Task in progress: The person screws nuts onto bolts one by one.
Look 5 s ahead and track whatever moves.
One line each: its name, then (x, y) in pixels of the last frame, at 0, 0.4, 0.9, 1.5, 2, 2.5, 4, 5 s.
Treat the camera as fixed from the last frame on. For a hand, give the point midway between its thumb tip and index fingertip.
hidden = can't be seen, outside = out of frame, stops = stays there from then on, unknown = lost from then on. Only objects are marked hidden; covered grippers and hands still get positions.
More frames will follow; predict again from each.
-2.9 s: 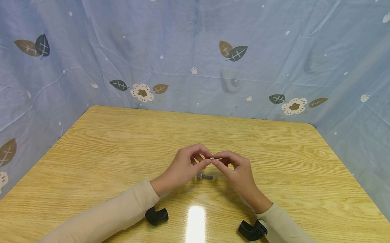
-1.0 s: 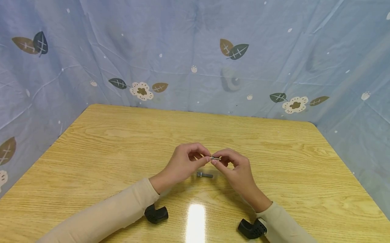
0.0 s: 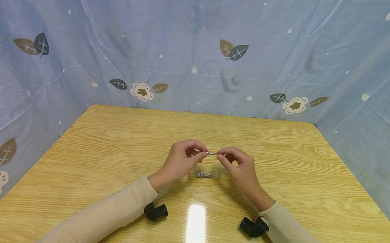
short silver bolt: (211, 154) (211, 155) (209, 159) (206, 164) stops
small silver nut: (209, 153) (208, 155) (207, 159) (204, 164) stops
left hand: (209, 155) (209, 156) (207, 160) (205, 165) (203, 167) (202, 166) (196, 150) (196, 150)
right hand: (219, 157) (218, 158) (215, 161) (211, 167) (210, 168) (210, 168) (222, 153) (221, 155)

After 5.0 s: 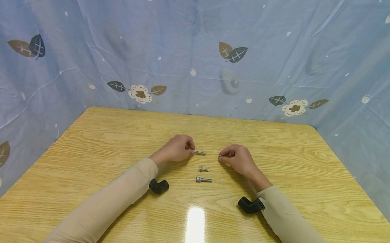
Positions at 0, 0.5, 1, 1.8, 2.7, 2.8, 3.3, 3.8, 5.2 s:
long silver bolt: (199, 153) (202, 149) (207, 146) (209, 143) (210, 141) stops
larger silver hex nut: (220, 157) (218, 152) (216, 148) (217, 143) stops
left hand: (195, 153) (197, 149) (202, 148) (204, 144) (205, 141) stops
right hand: (220, 158) (218, 153) (217, 147) (219, 144) (220, 142) stops

